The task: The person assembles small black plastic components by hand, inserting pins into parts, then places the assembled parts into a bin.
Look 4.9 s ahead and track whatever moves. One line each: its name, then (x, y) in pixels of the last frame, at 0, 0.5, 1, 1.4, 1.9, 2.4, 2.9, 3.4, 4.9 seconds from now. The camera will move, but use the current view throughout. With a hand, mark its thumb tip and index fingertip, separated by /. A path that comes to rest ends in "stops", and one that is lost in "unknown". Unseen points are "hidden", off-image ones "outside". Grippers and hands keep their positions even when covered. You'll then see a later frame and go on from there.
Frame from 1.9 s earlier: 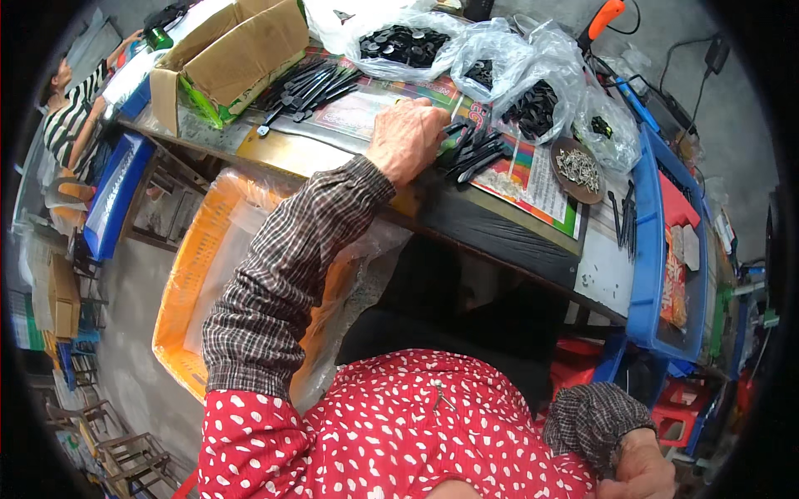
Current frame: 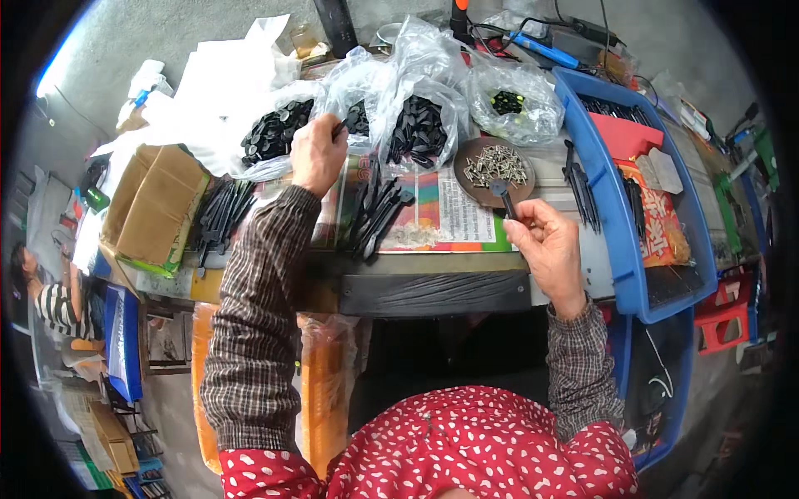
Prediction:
long black plastic leg with round head: (506, 202) (496, 210) (497, 211) (498, 210) (504, 234) (454, 308) (438, 328) (435, 334) (433, 346)
long black plastic leg with round head: (338, 128) (346, 122) (352, 118) (357, 114) (358, 128) (399, 286) (397, 302) (400, 302) (395, 308)
small black plastic centering insert: hidden hidden hidden hidden hidden (431, 299) (427, 309) (429, 317) (422, 328)
left hand: (341, 133)/(335, 127) (361, 124)/(352, 118) (359, 124)/(352, 122) (357, 123)/(350, 116) (379, 149)/(377, 138) (423, 303)/(423, 286) (418, 317)/(418, 300) (419, 320)/(418, 307) (408, 326)/(411, 310)
right hand: (508, 223)/(512, 219) (499, 231)/(503, 225) (498, 232)/(504, 225) (500, 232)/(505, 226) (498, 259)/(502, 247) (450, 332)/(453, 314) (436, 349)/(440, 329) (436, 356)/(437, 341) (431, 362)/(429, 355)

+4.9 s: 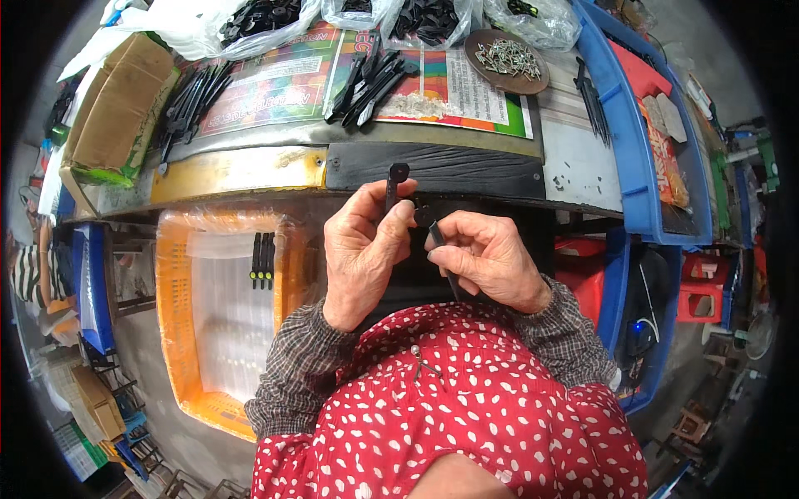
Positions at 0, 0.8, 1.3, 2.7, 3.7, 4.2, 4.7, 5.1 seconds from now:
long black plastic leg with round head: (437, 237) (438, 240) (436, 241) (403, 233) (292, 191) (296, 201) (366, 217) (404, 233)
long black plastic leg with round head: (393, 186) (420, 227) (422, 226) (385, 215) (294, 186) (299, 196) (368, 213) (407, 229)
small black plastic centering insert: (424, 215) (426, 202) (422, 204) hidden (301, 169) (304, 178) hidden hidden
round black plastic head with short stem: hidden hidden hidden hidden hidden outside (377, 171) (427, 203)
left hand: (410, 208)/(412, 191) (421, 244)/(425, 237) (423, 243)/(430, 238) (390, 224)/(395, 221) (295, 200)/(296, 193) (298, 208)/(302, 204) (362, 230)/(367, 224) (402, 244)/(408, 240)
right hand: (435, 256)/(431, 249) (434, 257)/(427, 212) (432, 256)/(424, 209) (390, 200)/(399, 203) (277, 0)/outside outside (386, 155)/(378, 147) (438, 188)/(425, 181)

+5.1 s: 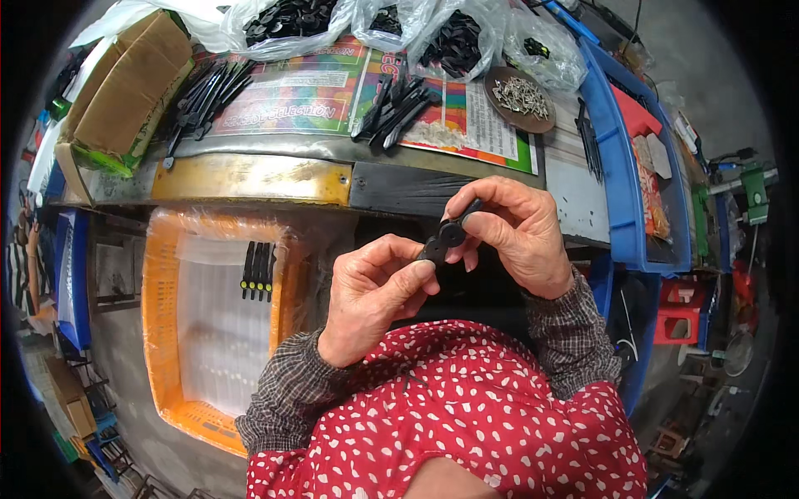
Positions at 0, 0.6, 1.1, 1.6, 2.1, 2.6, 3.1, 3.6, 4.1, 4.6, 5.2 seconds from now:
long black plastic leg with round head: (427, 256) (440, 268) (441, 267) (438, 268) (439, 271) (439, 276) (443, 282) (446, 279) hidden hidden hidden
long black plastic leg with round head: (431, 252) (443, 264) (443, 264) (443, 264) (444, 268) (442, 275) (444, 283) (447, 281) (449, 288) (453, 294) (457, 279)
round black plastic head with short stem: (454, 230) (462, 250) (462, 252) (469, 246) (466, 251) (460, 263) (462, 270) (459, 275) (459, 280) (460, 286) (467, 270)
left hand: (426, 266)/(430, 262) (442, 279)/(445, 271) (442, 277)/(445, 272) (437, 276)/(442, 276) (439, 280)/(443, 277) (441, 286)/(444, 280) (436, 293)/(441, 277) (429, 288)/(438, 277) (447, 295)/(449, 294) (451, 298)/(450, 301) (454, 285)/(453, 285)
right hand: (467, 217)/(454, 210) (472, 240)/(461, 233) (472, 241)/(463, 235) (482, 232)/(470, 226) (476, 237)/(465, 232) (470, 254)/(460, 249) (476, 265)/(466, 254) (472, 271)/(463, 261) (461, 267)/(457, 263) (463, 270)/(460, 271) (485, 258)/(479, 246)

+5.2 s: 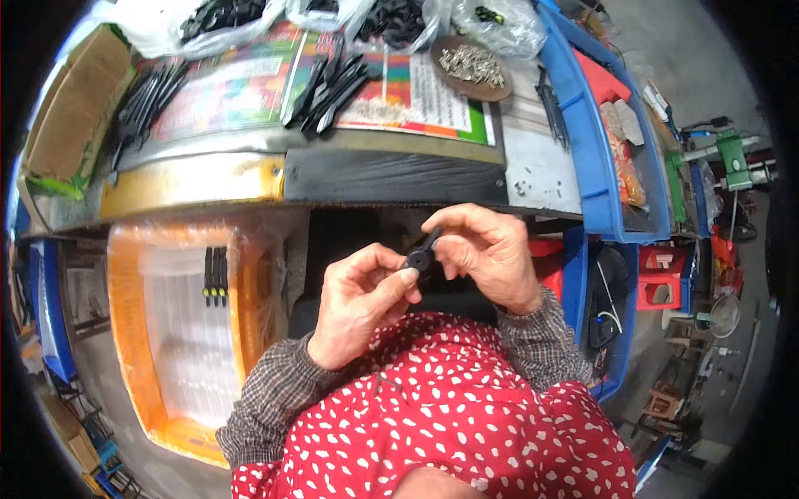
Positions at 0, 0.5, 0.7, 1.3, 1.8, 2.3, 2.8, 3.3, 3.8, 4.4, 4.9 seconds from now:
long black plastic leg with round head: (412, 266) (389, 238) (387, 237) (392, 237) (394, 242) (388, 246) (386, 243) (388, 247) (389, 245) (387, 248) (406, 263)
round black plastic head with short stem: (422, 256) (398, 226) (396, 226) (400, 226) (401, 229) (396, 232) (392, 226) (396, 229) (398, 226) (397, 231) (414, 251)
small silver metal pin: hidden hidden hidden hidden (414, 235) (401, 243) (391, 239) (399, 236) hidden hidden (414, 255)
left hand: (409, 273)/(409, 273) (390, 244)/(388, 246) (387, 244)/(386, 244) (392, 244)/(389, 246) (393, 248)/(393, 250) (392, 255)/(392, 250) (390, 253)/(386, 246) (393, 254)/(390, 251) (394, 252)/(394, 251) (394, 254)/(393, 254) (408, 271)/(410, 271)
right hand: (440, 240)/(433, 228) (490, 104)/(501, 83) (479, 105)/(496, 82) (487, 98)/(494, 95) (428, 236)/(429, 224) (410, 251)/(416, 239) (402, 242)/(409, 233) (402, 240)/(405, 219) (398, 232)/(396, 232) (399, 234)/(397, 230) (419, 222)/(409, 249)

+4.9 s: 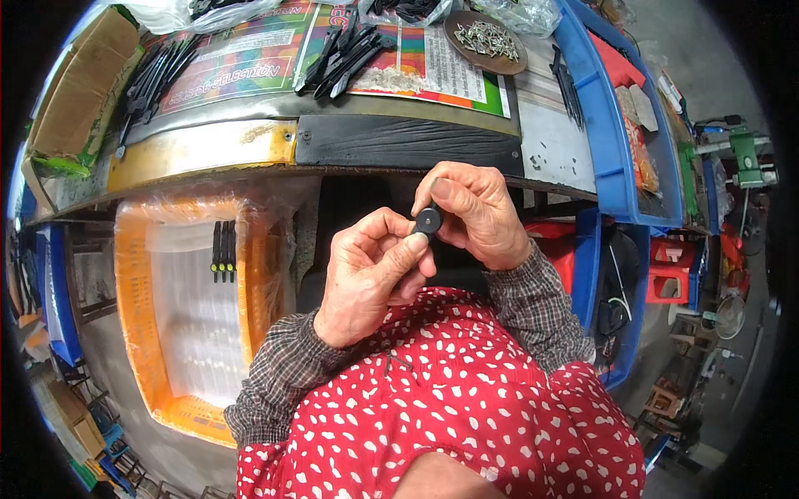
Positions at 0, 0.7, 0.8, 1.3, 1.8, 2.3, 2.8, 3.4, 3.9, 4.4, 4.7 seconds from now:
long black plastic leg with round head: (419, 231) (407, 226) (404, 223) (413, 228) (389, 235) (402, 203) (398, 199) (400, 196) (395, 198) (409, 204) (411, 210)
round black plastic head with short stem: (428, 218) (418, 209) (417, 205) (425, 215) (424, 205) (420, 188) (409, 189) (412, 184) (402, 184) (416, 188) (419, 194)
small silver metal pin: (428, 222) (426, 220) (425, 220) (424, 219) (418, 204) (413, 191) (403, 194) (405, 188) (406, 190) (419, 196) hidden
small black and lime-green knob: hidden hidden hidden hidden hidden hidden hidden hidden (482, 67) (434, 202) (431, 209)
left hand: (421, 239)/(424, 240) (413, 233)/(413, 235) (410, 231)/(411, 233) (420, 236)/(417, 219) (408, 229)/(411, 202) (410, 211)/(410, 185) (396, 208)/(399, 184) (401, 203)/(402, 182) (393, 205)/(395, 193) (403, 213)/(408, 198) (407, 219)/(413, 202)
right hand: (434, 187)/(423, 217) (416, 216)/(413, 209) (412, 213)/(410, 207) (432, 194)/(426, 196) (439, 183)/(439, 185) (536, 45)/(537, 48) outside/(516, 2) outside (491, 65)/(482, 57) (445, 201)/(438, 187) (440, 207)/(437, 191)

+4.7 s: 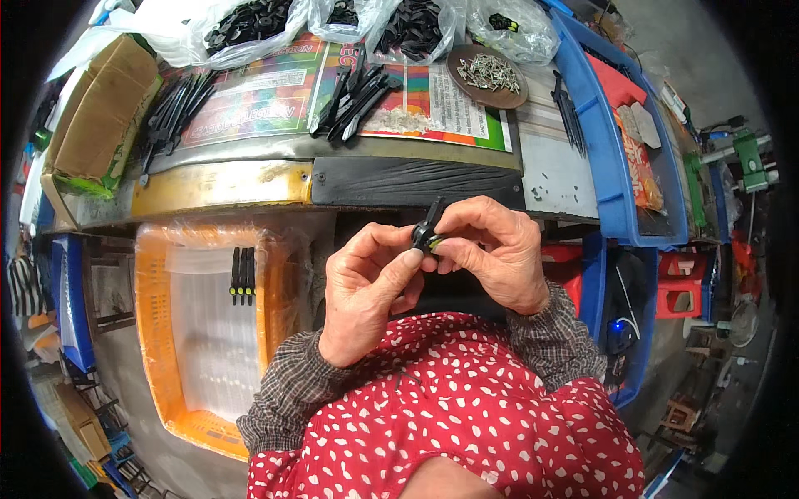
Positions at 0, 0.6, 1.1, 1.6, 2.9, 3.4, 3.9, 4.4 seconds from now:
right hand: (442, 243)/(440, 228) (440, 241)/(442, 222) (440, 244)/(459, 198) (435, 245)/(450, 200) (430, 249)/(443, 236) (428, 248)/(446, 218) (424, 243)/(431, 230) (422, 250)/(431, 229)

